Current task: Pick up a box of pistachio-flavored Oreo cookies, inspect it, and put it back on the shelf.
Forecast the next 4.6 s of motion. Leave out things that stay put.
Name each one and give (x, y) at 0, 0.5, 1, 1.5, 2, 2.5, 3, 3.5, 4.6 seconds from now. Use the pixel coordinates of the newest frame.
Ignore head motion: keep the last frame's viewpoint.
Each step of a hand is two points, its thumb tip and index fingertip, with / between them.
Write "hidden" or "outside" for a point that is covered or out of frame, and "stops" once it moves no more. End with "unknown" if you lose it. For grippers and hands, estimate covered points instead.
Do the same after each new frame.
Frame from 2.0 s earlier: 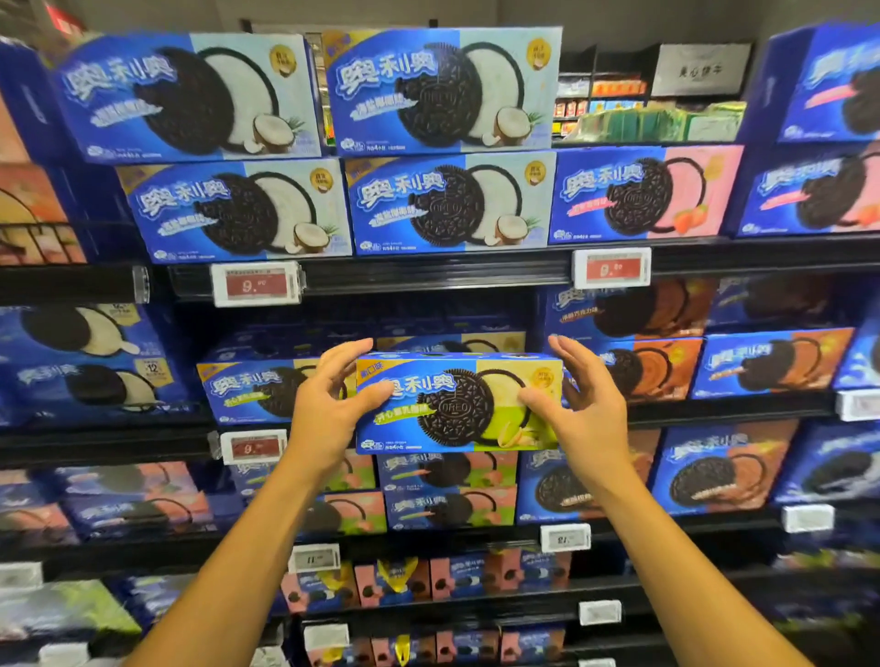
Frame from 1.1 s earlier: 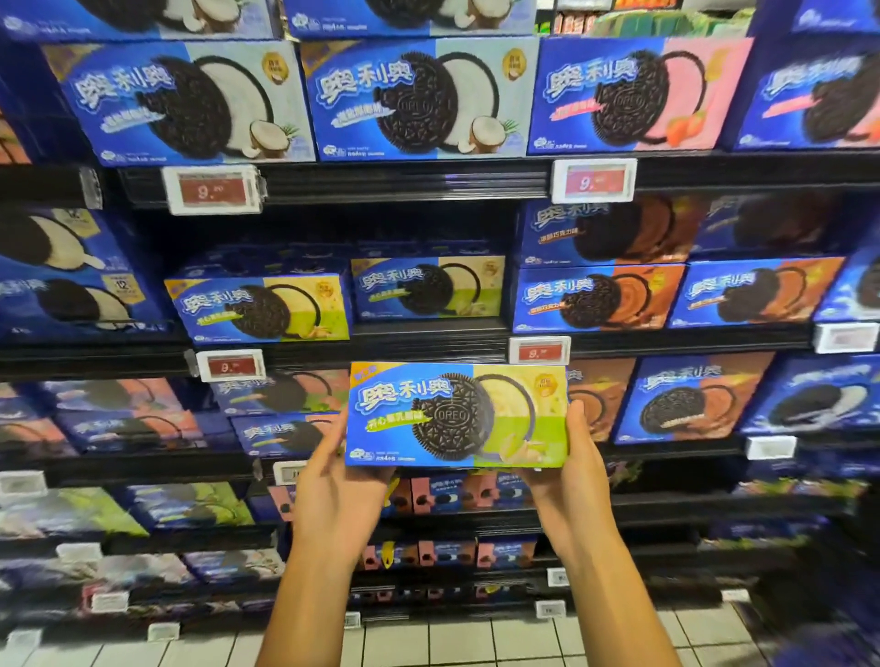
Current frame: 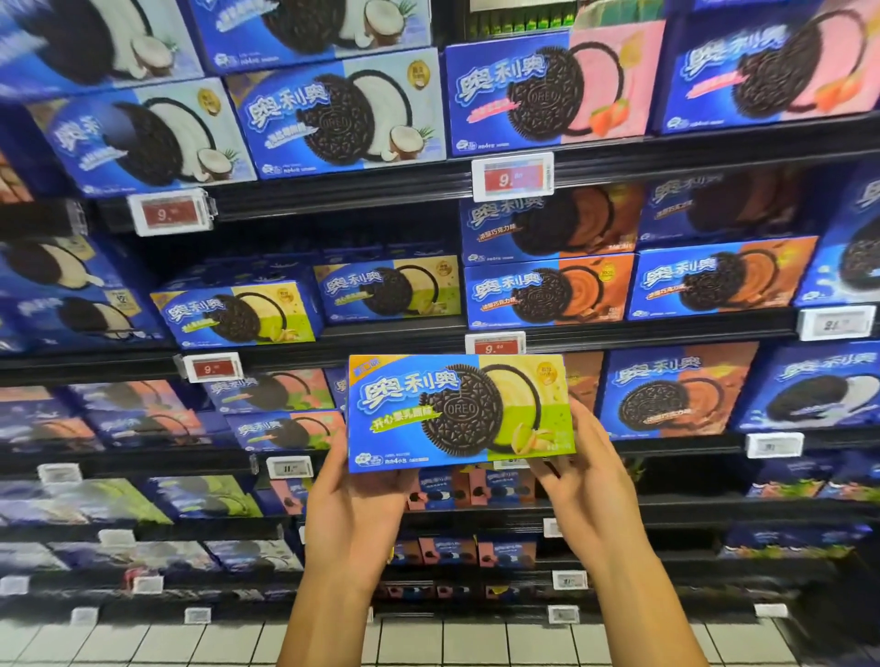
blue and green pistachio Oreo box: (461, 410) (467, 402) (460, 384) (455, 398) (452, 388) (470, 386) (470, 384) (448, 395) (467, 388)
left hand: (359, 424)/(383, 401) (406, 421)/(415, 384) (400, 397)/(423, 371) (411, 413)/(430, 382) (392, 410)/(411, 379) (357, 421)/(385, 390) (359, 423)/(370, 398) (454, 401)/(463, 385) (349, 403)/(392, 377)
right hand: (567, 415)/(549, 395) (542, 428)/(529, 404) (525, 428)/(513, 413) (508, 440)/(484, 433) (521, 433)/(507, 422) (574, 411)/(577, 382) (551, 418)/(560, 383) (448, 460)/(483, 380) (598, 396)/(583, 359)

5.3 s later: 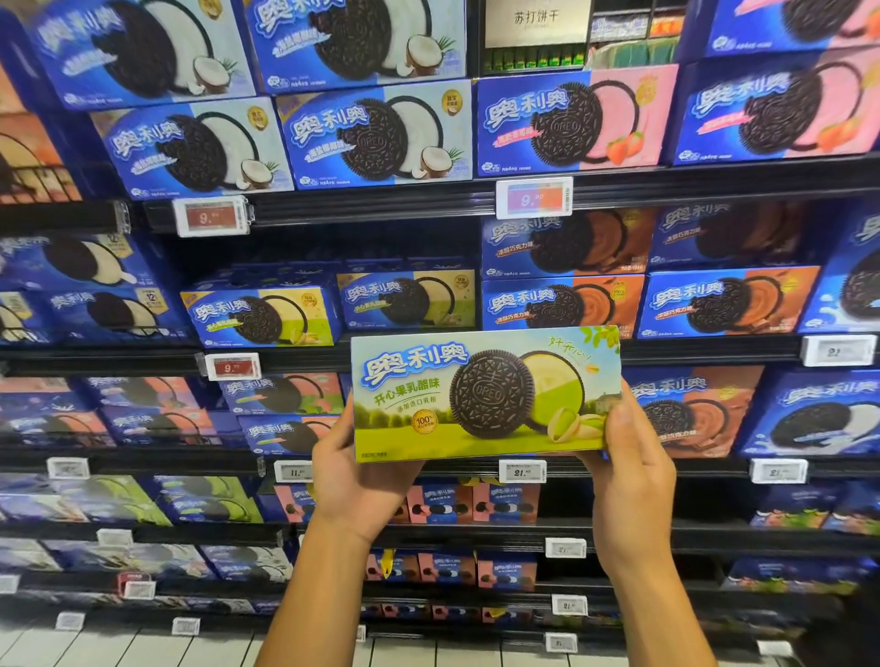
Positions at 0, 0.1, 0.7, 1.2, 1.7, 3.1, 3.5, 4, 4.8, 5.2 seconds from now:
blue and green pistachio Oreo box: (487, 393) (486, 396) (488, 384) (494, 389) (477, 365) (410, 377) (400, 374) (381, 372) (340, 355) (358, 378)
left hand: (373, 394)/(408, 374) (370, 404)/(404, 376) (372, 388)/(418, 370) (377, 392)/(415, 373) (366, 371)/(408, 347) (270, 392)/(301, 376) (293, 380)/(290, 346) (268, 380)/(272, 351) (258, 373)/(287, 368) (284, 393)/(305, 389)
right hand: (615, 404)/(602, 368) (617, 404)/(602, 369) (616, 402)/(592, 383) (619, 401)/(595, 383) (556, 402)/(580, 354) (489, 396)/(464, 379) (444, 417)/(428, 392) (427, 399)/(417, 380) (354, 339)/(362, 317) (369, 368)/(386, 343)

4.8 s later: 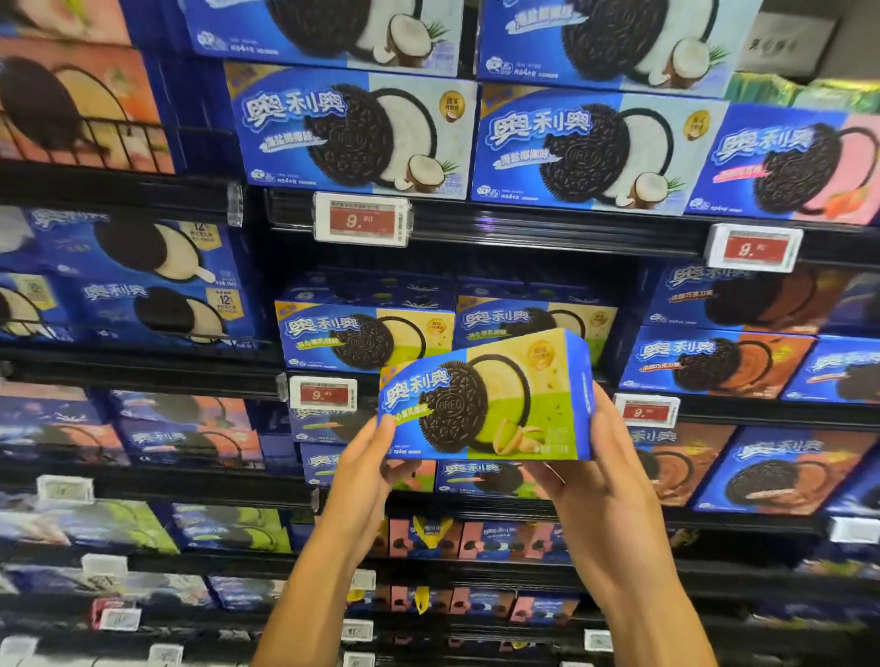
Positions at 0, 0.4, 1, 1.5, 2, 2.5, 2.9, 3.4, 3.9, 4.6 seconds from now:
blue and green pistachio Oreo box: (485, 400) (501, 428) (560, 376) (558, 336) (553, 341) (548, 351) stops
left hand: (393, 419)/(412, 408) (408, 439)/(428, 433) (476, 374)/(471, 333) (487, 338)/(460, 283) (482, 350)/(463, 307) (479, 348)/(458, 312) (487, 344)/(454, 297) (317, 351)/(278, 332) (295, 328)/(282, 309) (265, 331)/(256, 288)
right hand: (592, 412)/(567, 374) (619, 453)/(613, 415) (641, 396)/(641, 368) (626, 359)/(631, 337) (619, 361)/(634, 336) (613, 354)/(642, 323) (604, 355)/(617, 319) (477, 344)/(478, 307) (434, 337)/(438, 308) (440, 329)/(446, 289)

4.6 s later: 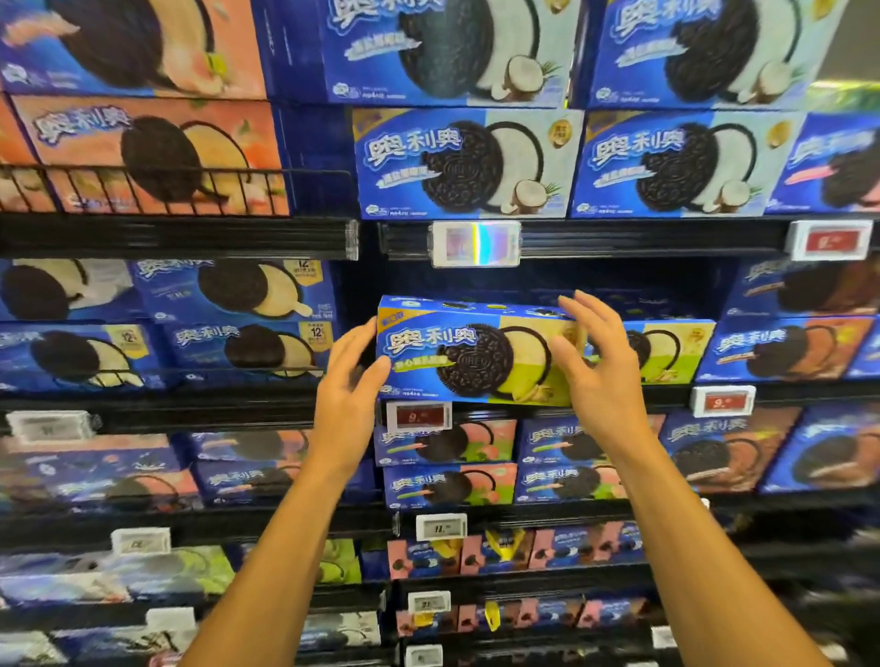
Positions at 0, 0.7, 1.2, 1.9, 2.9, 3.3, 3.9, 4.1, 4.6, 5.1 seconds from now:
blue and green pistachio Oreo box: (477, 355) (568, 382) (651, 409) (704, 465) (687, 478) (707, 479) (758, 502) (760, 484) (777, 465) (747, 431)
left hand: (383, 360)/(376, 318) (477, 400)/(451, 351) (518, 437)/(526, 399) (558, 478)/(559, 452) (707, 495)/(632, 444) (831, 509)/(736, 431) outside/(809, 458) outside/(809, 462) (875, 633)/(836, 478) (713, 574)/(674, 481)
right hand: (551, 342)/(554, 304) (663, 380)/(674, 341) (766, 414)/(737, 386) (858, 454)/(780, 428) (739, 497)/(691, 487) (698, 511)/(657, 503) (729, 467)/(689, 456) (733, 425)/(681, 418) (735, 380)/(733, 378) (807, 354)/(817, 328)

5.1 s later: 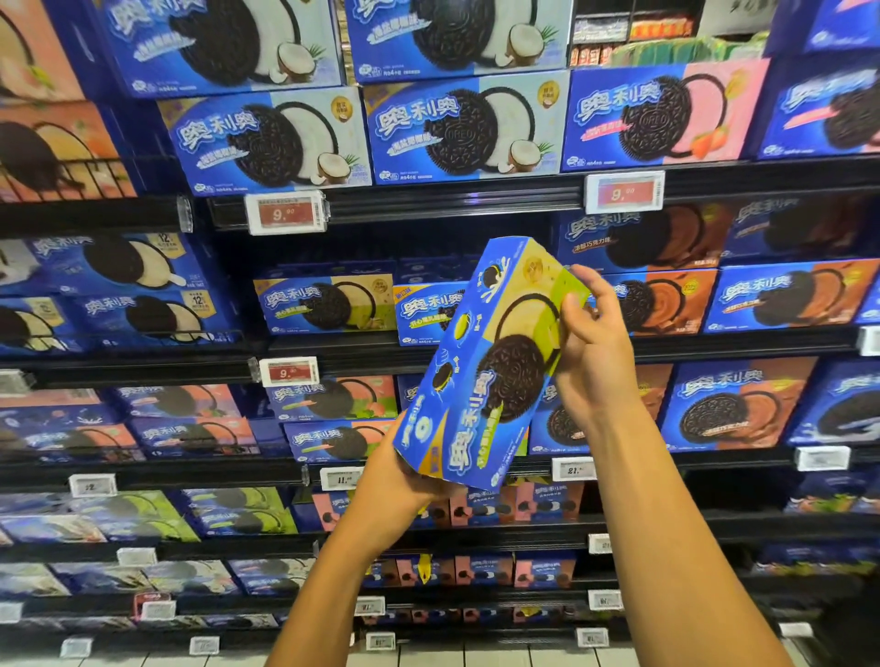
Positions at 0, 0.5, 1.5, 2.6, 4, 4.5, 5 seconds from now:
blue and green pistachio Oreo box: (495, 364) (501, 356) (454, 323) (476, 308) (411, 321) (418, 326) (424, 331)
left hand: (465, 490)/(446, 412) (452, 459)/(417, 396) (401, 361)/(420, 345) (344, 286)/(379, 282) (299, 325)/(374, 304) unknown
right hand: (560, 294)/(570, 270) (573, 290)/(590, 258) (416, 398)/(493, 318) (571, 310)/(564, 296) (560, 305)/(555, 274) unknown

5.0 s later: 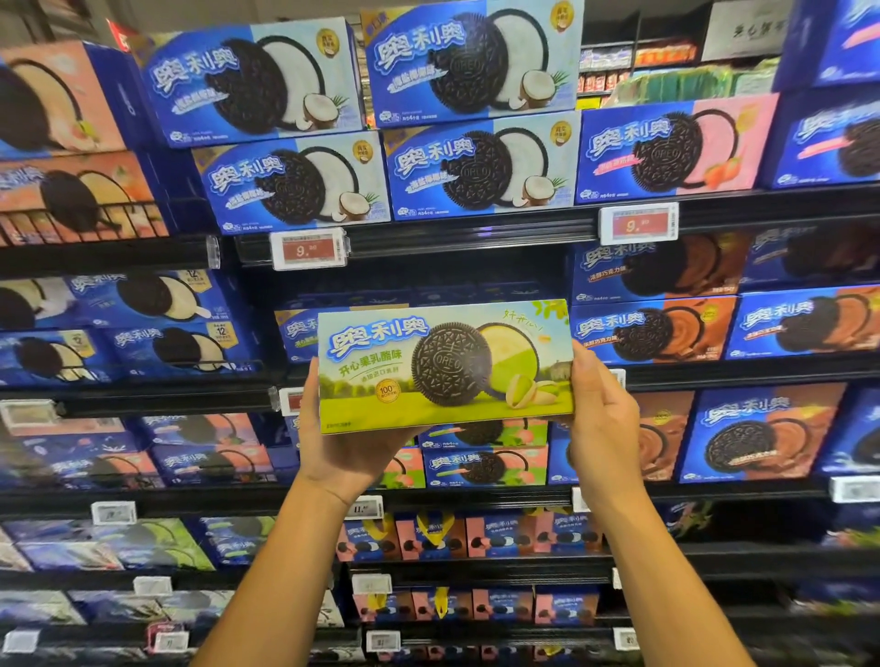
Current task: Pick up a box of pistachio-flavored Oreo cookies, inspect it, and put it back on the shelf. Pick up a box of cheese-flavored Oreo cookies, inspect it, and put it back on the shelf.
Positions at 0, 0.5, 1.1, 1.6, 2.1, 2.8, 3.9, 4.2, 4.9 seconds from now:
blue and green pistachio Oreo box: (444, 366) (428, 365) (443, 347) (366, 371) (329, 328) (325, 341) (342, 349) stops
left hand: (335, 352)/(388, 332) (399, 357)/(432, 351) (368, 384)/(371, 346) (272, 391)/(274, 366) (270, 344)/(262, 311) (271, 347)/(262, 322) (253, 342)/(248, 330) (175, 364)/(177, 353) (78, 313)/(63, 292)
right hand: (578, 350)/(556, 334) (433, 390)/(451, 335) (533, 348)/(496, 342) (447, 360)/(421, 354) (366, 314)/(400, 295) (378, 327)/(392, 311) (383, 322)/(390, 302) (297, 339)/(294, 310) (205, 298)/(251, 276)

